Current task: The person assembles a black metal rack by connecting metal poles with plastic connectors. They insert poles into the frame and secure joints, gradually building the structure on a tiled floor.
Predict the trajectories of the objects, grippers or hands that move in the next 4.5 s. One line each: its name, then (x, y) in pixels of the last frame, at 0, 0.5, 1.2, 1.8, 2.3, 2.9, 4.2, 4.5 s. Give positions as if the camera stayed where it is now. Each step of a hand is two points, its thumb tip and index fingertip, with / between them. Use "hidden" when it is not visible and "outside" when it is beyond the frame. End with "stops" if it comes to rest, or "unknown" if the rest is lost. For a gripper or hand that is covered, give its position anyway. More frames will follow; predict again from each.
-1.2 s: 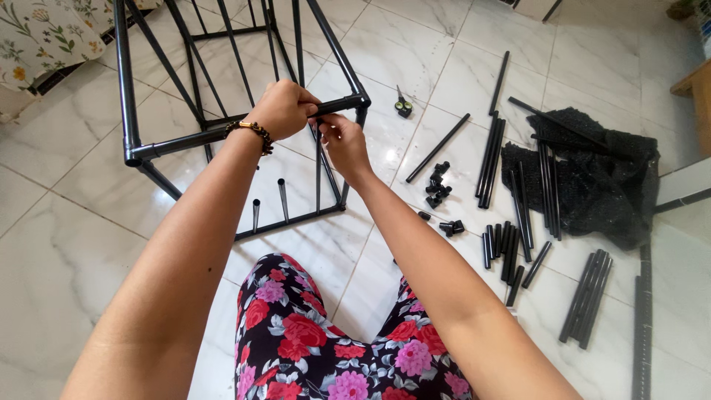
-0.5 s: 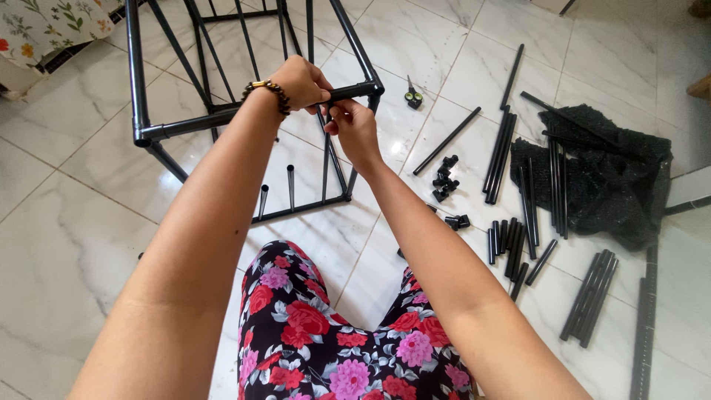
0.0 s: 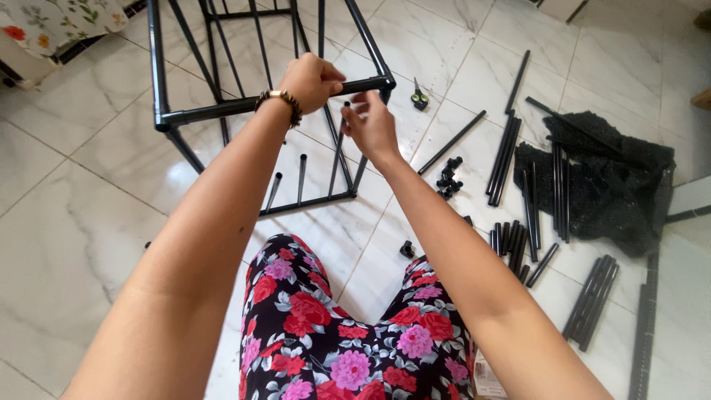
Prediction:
black metal rack frame: (267, 83) (272, 84) (262, 87) (265, 77) (272, 69) (254, 86) (256, 53) (268, 48)
thin black metal rod: (301, 179) (299, 182) (277, 159) stops
thin black metal rod: (273, 192) (273, 192) (245, 175) (244, 168) (256, 173) stops
left hand: (338, 84)/(341, 76) (234, 106)/(237, 107) (241, 109)/(246, 104) (247, 92)/(249, 86) (269, 88)/(268, 93) (388, 70)/(353, 52) (196, 160)/(179, 135) (219, 129)/(217, 126)
right hand: (344, 106)/(353, 103) (292, 160)/(308, 140) (244, 139)/(239, 131) (251, 135)/(258, 115) (325, 52)/(323, 62) (356, 72)/(353, 62) (243, 107)/(252, 96) (260, 95)/(272, 87)

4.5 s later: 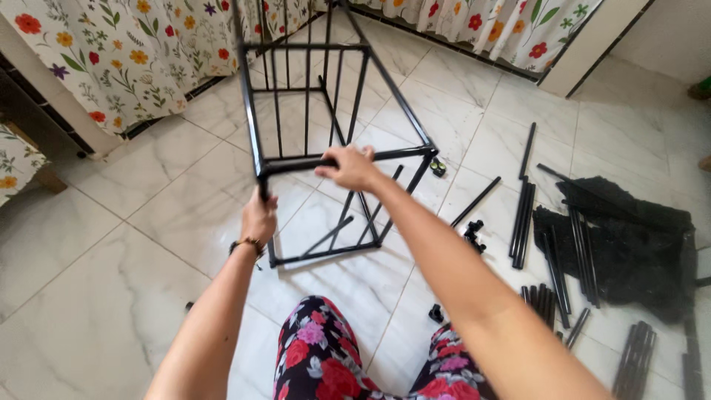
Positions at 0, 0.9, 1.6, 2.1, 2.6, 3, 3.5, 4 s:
black metal rack frame: (319, 133) (326, 133) (327, 140) (314, 137) (333, 127) (344, 127) (359, 134) (364, 137)
left hand: (270, 197)/(268, 194) (366, 175)/(360, 167) (347, 172)/(336, 150) (262, 133)/(259, 135) (348, 139)/(332, 121) (380, 169)/(373, 149) (398, 182)/(395, 176) (402, 186)/(402, 184)
right hand: (313, 171)/(322, 164) (403, 176)/(415, 147) (369, 192)/(372, 194) (370, 195)/(373, 196) (380, 214)/(384, 208) (380, 199)/(385, 186) (395, 194)/(395, 190) (401, 202)/(405, 200)

